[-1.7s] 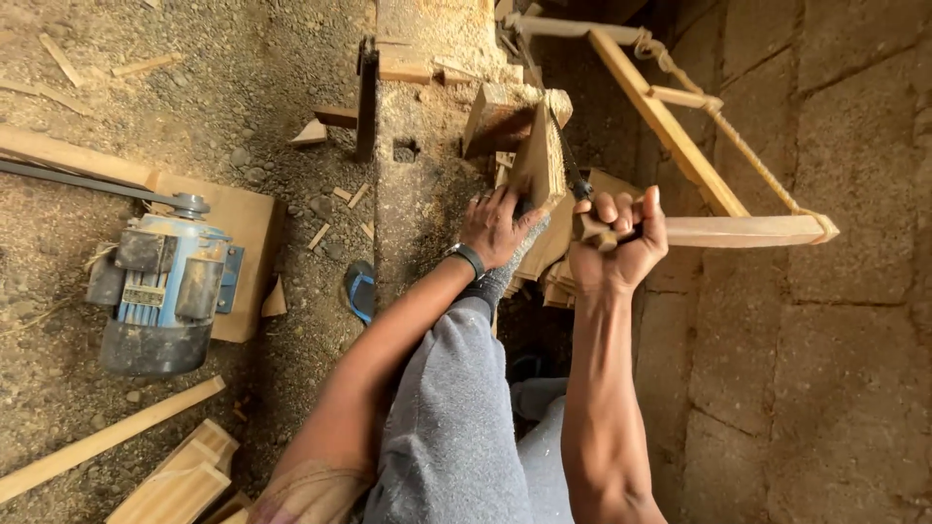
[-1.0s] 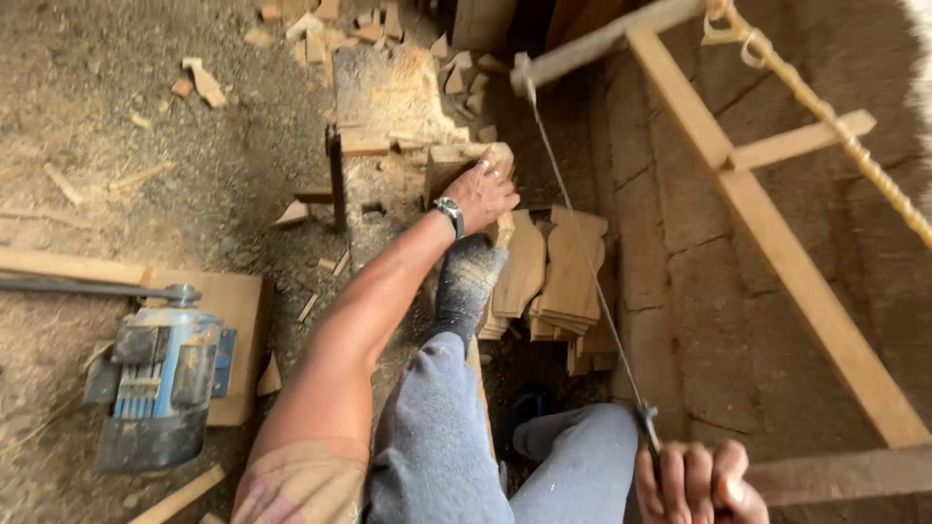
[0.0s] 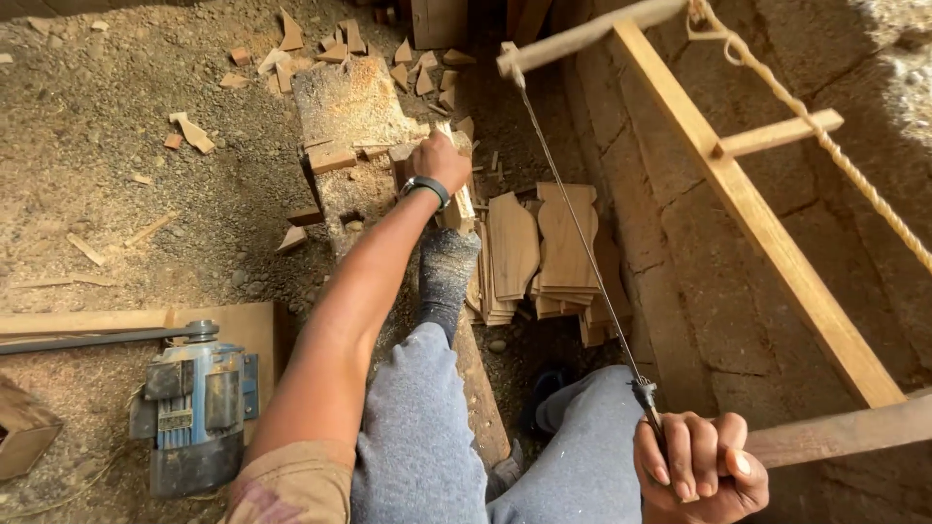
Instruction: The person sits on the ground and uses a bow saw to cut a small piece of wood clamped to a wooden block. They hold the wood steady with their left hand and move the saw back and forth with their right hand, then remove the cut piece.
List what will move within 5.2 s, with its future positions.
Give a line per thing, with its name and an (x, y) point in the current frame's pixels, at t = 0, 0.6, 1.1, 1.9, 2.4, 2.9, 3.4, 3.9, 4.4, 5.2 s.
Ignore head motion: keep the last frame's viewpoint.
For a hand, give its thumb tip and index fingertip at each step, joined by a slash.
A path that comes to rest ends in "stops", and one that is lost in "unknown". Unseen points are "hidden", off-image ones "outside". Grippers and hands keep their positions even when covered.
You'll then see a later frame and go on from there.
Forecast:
wooden bow saw: (743, 204) (653, 184) (625, 186) (581, 182) (580, 167) (611, 213) (590, 171) (613, 222) (610, 207) (614, 221)
left hand: (457, 156)/(443, 137) (471, 208)/(425, 172) (462, 210)/(452, 227) (473, 205)/(456, 214) (466, 224)/(434, 156) (468, 230)/(443, 165) stops
right hand: (729, 451)/(723, 472) (644, 416)/(643, 439) (613, 407)/(616, 428) (578, 355)/(580, 376) (527, 289)/(536, 318) (581, 398)/(591, 432) (520, 227)/(520, 260) (576, 351)/(576, 390) (564, 321)/(565, 366) (575, 370)/(577, 410)

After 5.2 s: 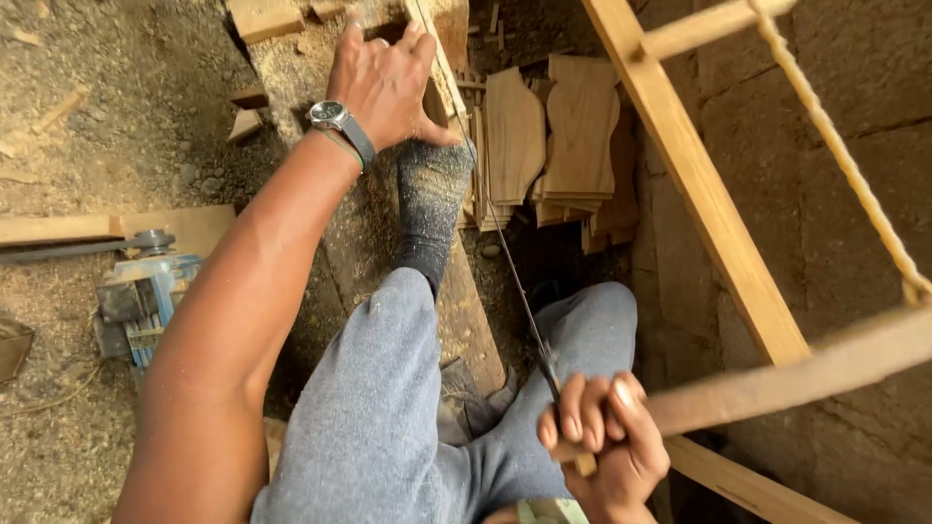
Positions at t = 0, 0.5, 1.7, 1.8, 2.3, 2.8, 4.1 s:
wooden bow saw: (692, 167) (671, 112) (694, 161) (710, 191) (677, 119) (678, 166) (663, 167)
curved-edge wooden board: (438, 65) (441, 62) (432, 65) (436, 62) (442, 70) (451, 85) (444, 90)
left hand: (466, 149)/(424, 46) (465, 145)/(423, 38) (453, 141)/(414, 30) (454, 143)/(414, 29) (459, 141)/(416, 53) (460, 142)/(439, 16) (465, 148)/(431, 39)
right hand: (612, 375)/(611, 421) (566, 212)/(561, 266) (586, 288)/(582, 345) (610, 348)/(609, 411) (559, 146)/(545, 197) (585, 243)/(582, 312) (591, 293)/(593, 354)

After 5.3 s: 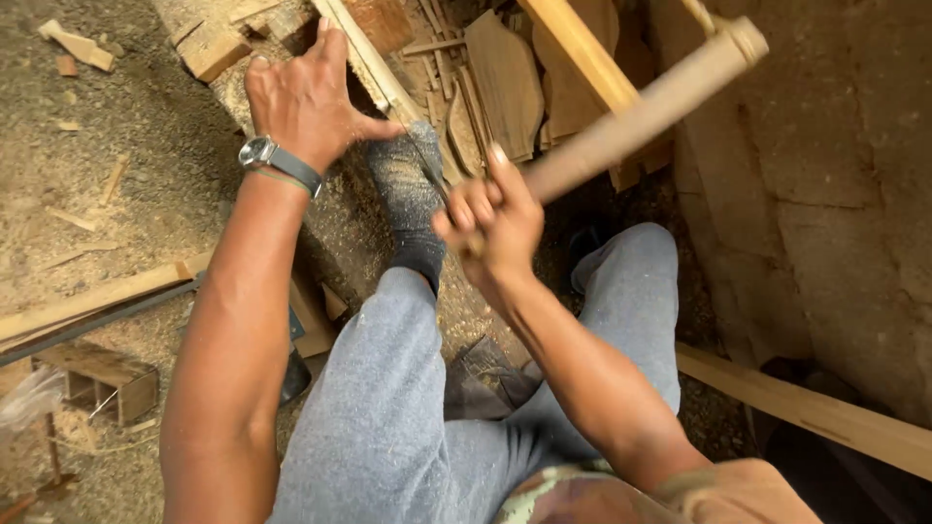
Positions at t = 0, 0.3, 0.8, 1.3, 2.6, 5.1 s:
wooden bow saw: (585, 65) (640, 115) (553, 54) (582, 108) (606, 92) (542, 77)
curved-edge wooden board: (361, 61) (368, 67) (368, 75) (378, 88) (360, 66) hidden
right hand: (496, 148)/(498, 198) (542, 267)/(559, 332) (467, 139)/(477, 185) (559, 285)/(573, 353) (531, 236)/(546, 305) (485, 170)/(502, 231)

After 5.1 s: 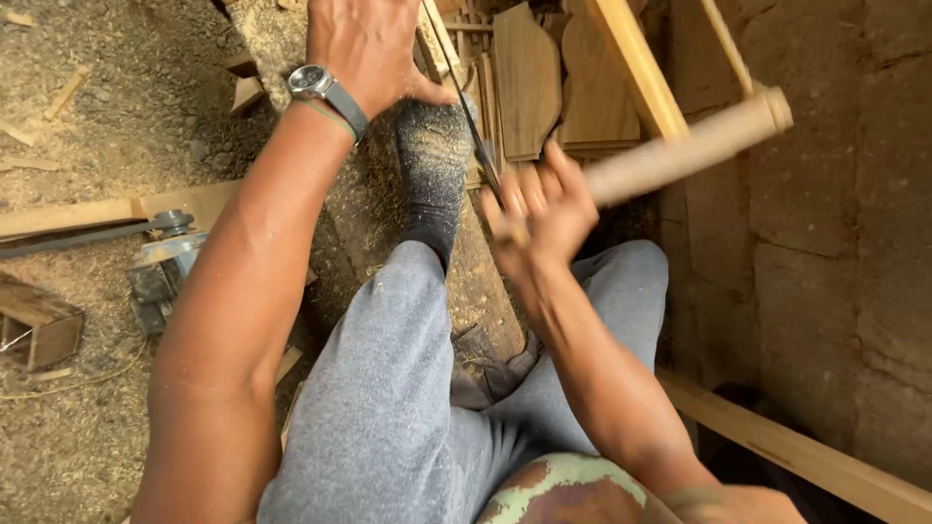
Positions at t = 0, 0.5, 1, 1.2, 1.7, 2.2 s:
wooden bow saw: (641, 73) (687, 119) (656, 66) (708, 105) (785, 142) outside
curved-edge wooden board: hidden (433, 44) (438, 35) (440, 32) (429, 30) (441, 102)
right hand: (556, 155)/(562, 217) (584, 222)/(587, 281) (542, 102)/(544, 156) (582, 206)/(581, 263) (749, 361)/(737, 384) outside

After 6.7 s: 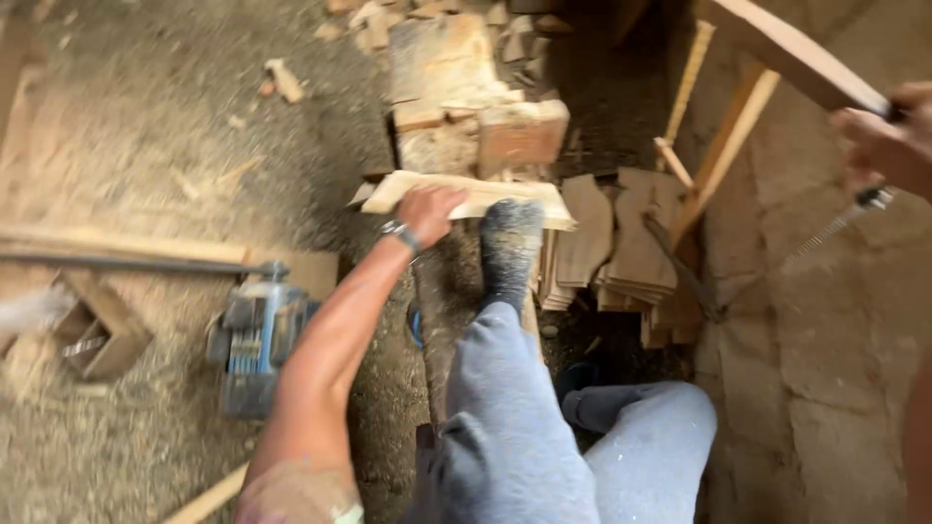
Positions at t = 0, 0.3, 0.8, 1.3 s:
wooden bow saw: hidden (756, 153) (767, 152) (787, 158)
curved-edge wooden board: (469, 199) (472, 158) (474, 158) (491, 149)
left hand: (444, 218)/(470, 194) (431, 184)/(471, 158) (442, 189)/(474, 154) (454, 186)/(487, 153)

